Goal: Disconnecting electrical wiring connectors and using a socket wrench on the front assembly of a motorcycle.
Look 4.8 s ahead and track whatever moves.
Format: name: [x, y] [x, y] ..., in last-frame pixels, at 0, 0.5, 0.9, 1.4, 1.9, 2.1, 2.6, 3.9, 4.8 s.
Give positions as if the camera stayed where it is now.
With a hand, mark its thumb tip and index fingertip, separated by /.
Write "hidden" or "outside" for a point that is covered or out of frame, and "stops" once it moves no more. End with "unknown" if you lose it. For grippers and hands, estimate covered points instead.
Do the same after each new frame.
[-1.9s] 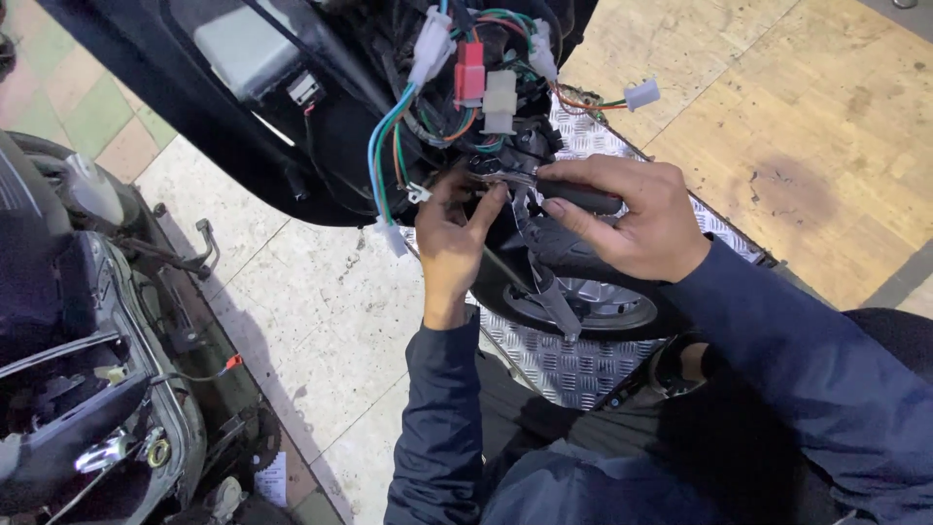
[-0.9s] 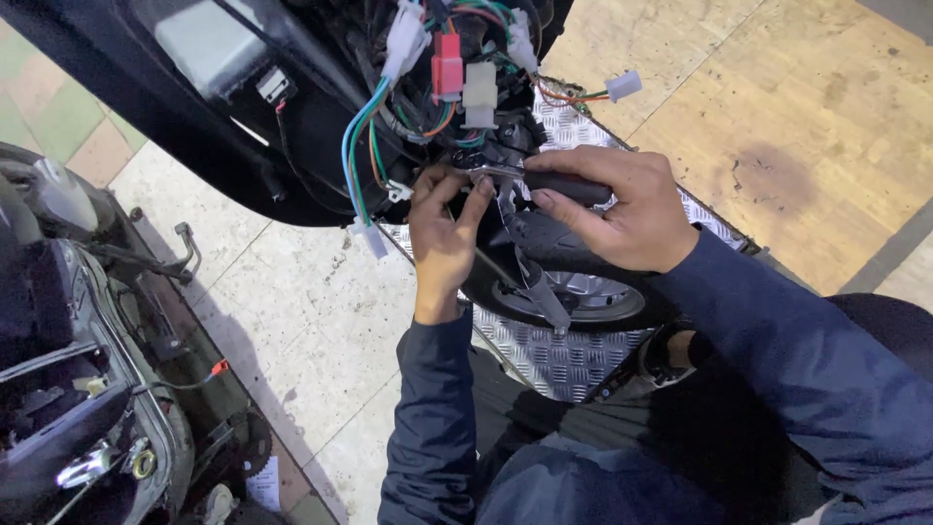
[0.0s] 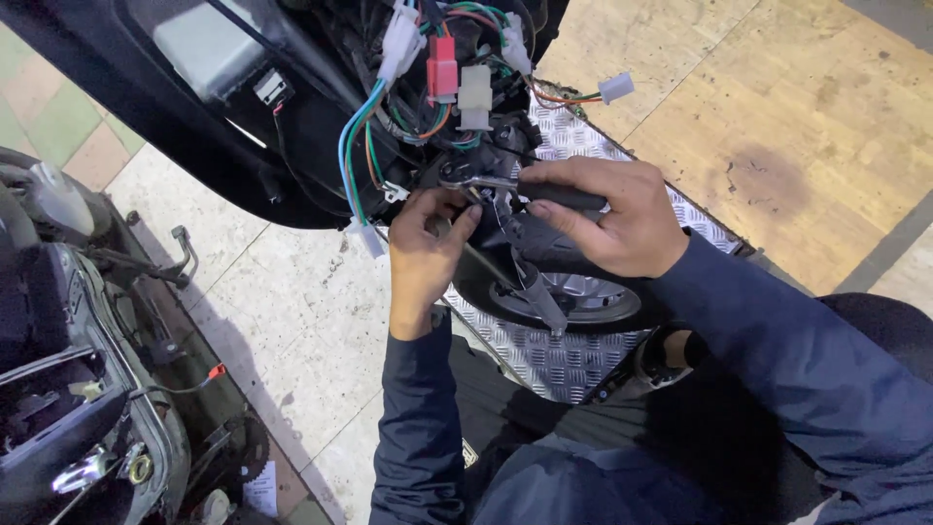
ratchet wrench with dark handle: [529, 190] [618, 179] [646, 184] [630, 255] [571, 324] [581, 316] [650, 162] [660, 10] [537, 188]
chrome deep socket: hidden [531, 194] hidden hidden hidden hidden hidden [578, 98] [504, 159]
small silver bolt: hidden hidden hidden [544, 322] [538, 321] [525, 318] hidden hidden hidden
scooter front wheel and fork: [560, 284] [560, 284] [560, 284] [573, 256] [543, 274] [543, 274] [546, 288] [546, 288] [538, 294]
left hand: [478, 211]/[463, 201] [487, 197]/[485, 193] [456, 216]/[454, 209] [542, 328]/[543, 313] [540, 325]/[539, 317] [525, 325]/[527, 316] [614, 273]/[612, 274] [544, 204]/[541, 192] [549, 256]/[511, 239]
right hand: [535, 198]/[521, 175] [618, 184]/[618, 167] [622, 190]/[654, 208] [613, 260]/[637, 271] [563, 335]/[561, 335] [577, 324]/[560, 328] [631, 168]/[644, 173] outside [547, 248]/[541, 209]

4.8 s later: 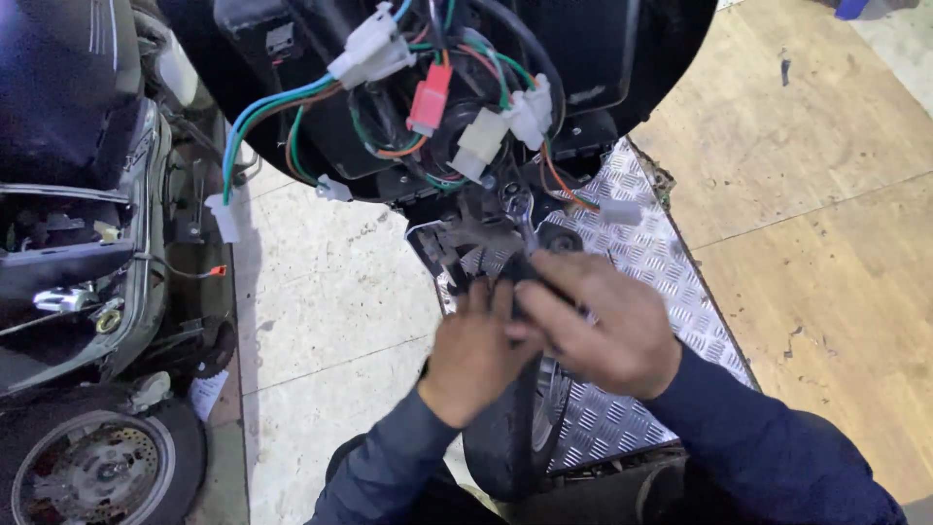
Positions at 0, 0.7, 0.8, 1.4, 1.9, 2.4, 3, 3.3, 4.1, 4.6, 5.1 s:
ratchet wrench with dark handle: [534, 260] [501, 237] [482, 237] [499, 221] [526, 180] [447, 210] [337, 302] [344, 228] [372, 251] [513, 240] [633, 247]
chrome deep socket: [513, 213] [513, 209] [510, 210] [535, 210] [581, 205] [545, 198] [506, 220] [524, 213] hidden hidden hidden
left hand: [536, 328]/[508, 292] [549, 354]/[496, 275] [548, 354]/[495, 275] [552, 359]/[498, 280] [548, 361]/[501, 281] [551, 359]/[502, 280] [549, 357]/[500, 279] [539, 358]/[490, 279] [540, 227]/[519, 244] [539, 228]/[515, 241] [529, 234]/[513, 231]
right hand: [512, 327]/[526, 283] [580, 258]/[562, 225] [590, 251]/[561, 206] [605, 208]/[625, 189] [595, 184]/[600, 166] [631, 205]/[605, 155] [522, 223]/[553, 233] [550, 215]/[574, 202] [576, 181]/[589, 180] [628, 216]/[624, 190] [637, 253]/[632, 240]

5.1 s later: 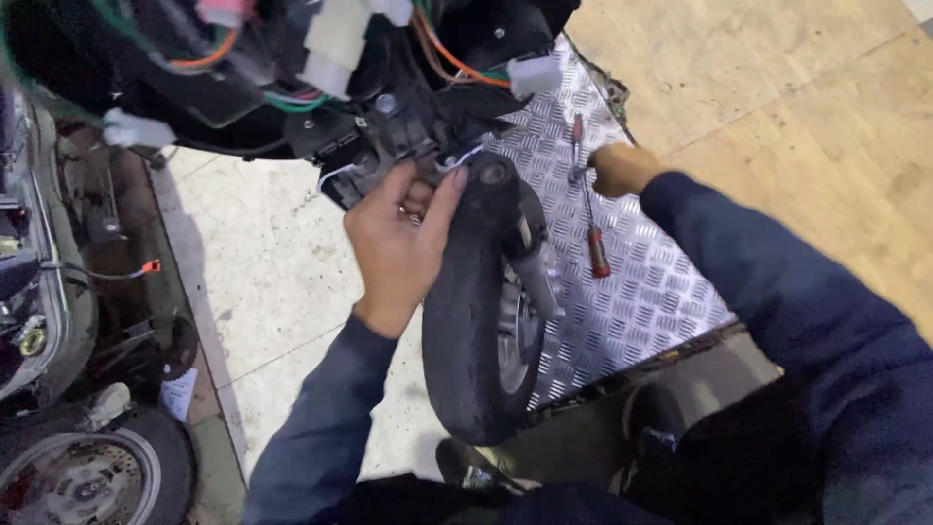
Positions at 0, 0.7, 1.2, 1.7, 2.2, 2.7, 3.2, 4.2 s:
ratchet wrench with dark handle: [586, 171] [588, 201] [590, 229] [602, 306] [590, 314] [606, 283] [613, 354] [613, 354]
chrome deep socket: hidden hidden hidden [547, 296] [510, 303] [417, 204] [418, 149] [441, 139]
left hand: [456, 172]/[437, 171] [451, 177]/[436, 175] [585, 285]/[563, 240] [547, 315]/[545, 285] [504, 299]/[514, 284] [408, 199]/[399, 174] [415, 153]/[401, 123] [442, 160]/[407, 135]
right hand: [595, 179]/[589, 165] [585, 169]/[587, 171] [603, 181]/[591, 186] [565, 279]/[557, 269] [590, 322]/[572, 319] [577, 272]/[576, 264] [580, 177]/[574, 161] [451, 140]/[458, 139]

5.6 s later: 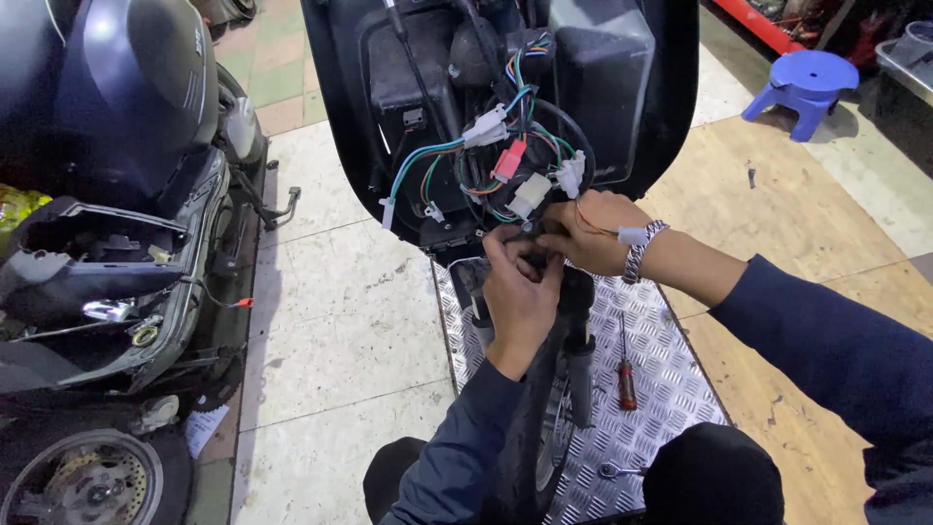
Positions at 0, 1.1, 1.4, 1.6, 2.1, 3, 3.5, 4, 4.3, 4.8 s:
chrome deep socket: hidden hidden hidden hidden hidden [557, 259] [559, 256] [559, 247] [558, 240] [566, 248]
left hand: [559, 255]/[519, 233] [556, 256]/[506, 214] [558, 257]/[509, 217] [560, 254]/[513, 214] [549, 259]/[511, 218] [523, 266]/[526, 262] [527, 266]/[530, 261] [536, 264]/[536, 255] [535, 260]/[534, 255] [527, 263]/[529, 259]
right hand: [530, 241]/[564, 239] [536, 237]/[560, 238] [540, 238]/[568, 239] [534, 246]/[557, 244] [554, 249]/[559, 246] [575, 263]/[578, 252] [551, 241]/[558, 239] [559, 241]/[575, 233] [571, 259]/[567, 235] [567, 236]/[567, 230]

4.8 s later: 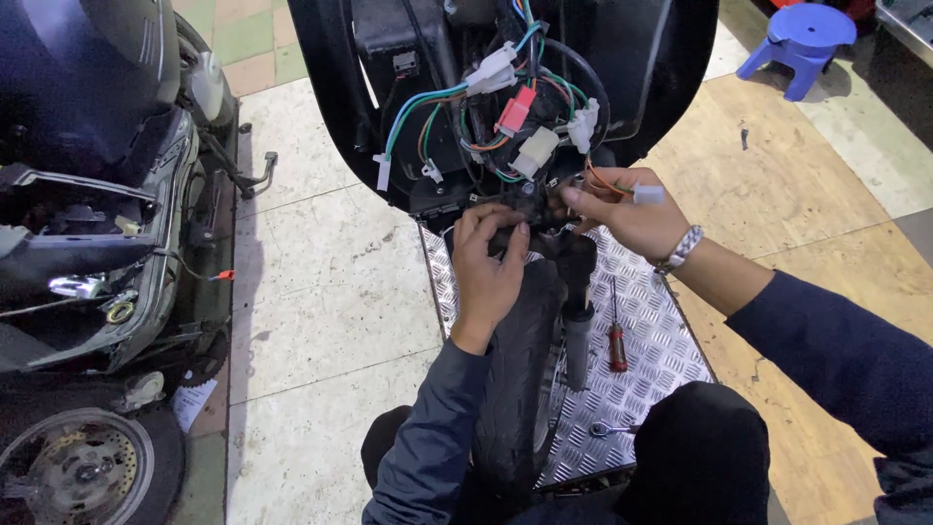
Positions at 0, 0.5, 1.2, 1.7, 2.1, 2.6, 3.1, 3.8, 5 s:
left hand: [521, 224]/[524, 220] [533, 230]/[531, 221] [554, 217]/[541, 232] [549, 217]/[539, 225] [557, 224]/[540, 227] [560, 221]/[547, 221] [561, 224]/[540, 224] [565, 220]/[548, 210] [555, 217]/[543, 215]
right hand: [563, 196]/[562, 190] [546, 215]/[556, 207] [545, 196]/[566, 193] [550, 200]/[562, 197] [561, 191]/[597, 198] [577, 185]/[621, 189] [561, 194]/[592, 193] [553, 192]/[553, 187] [545, 196]/[552, 184]

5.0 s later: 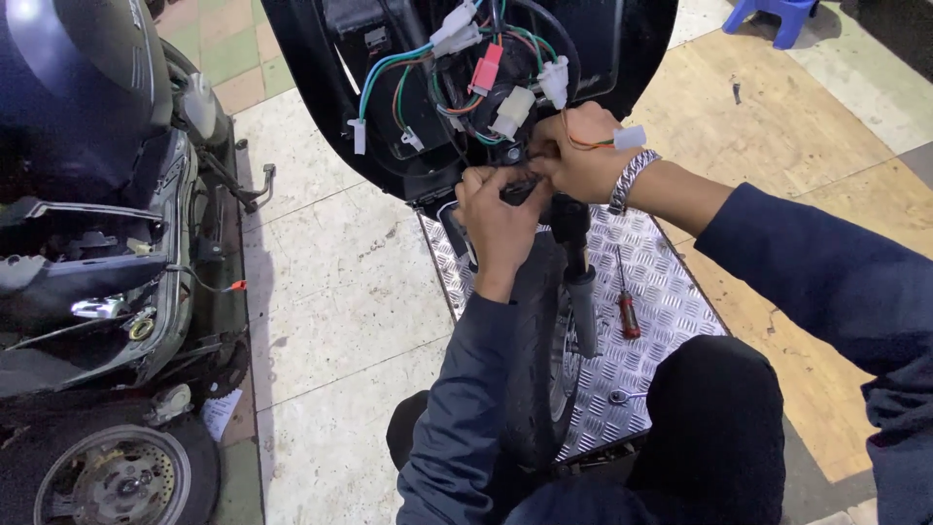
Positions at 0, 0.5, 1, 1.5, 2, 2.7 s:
left hand: [540, 182]/[528, 181] [541, 184]/[528, 183] [541, 185]/[526, 184] [534, 204]/[531, 190] [536, 193]/[544, 181] [667, 303]/[655, 287]
right hand: [530, 164]/[536, 152] [528, 169]/[534, 152] [529, 172]/[535, 158] [535, 168]/[535, 153] [539, 151]/[538, 137] [682, 297]/[685, 287]

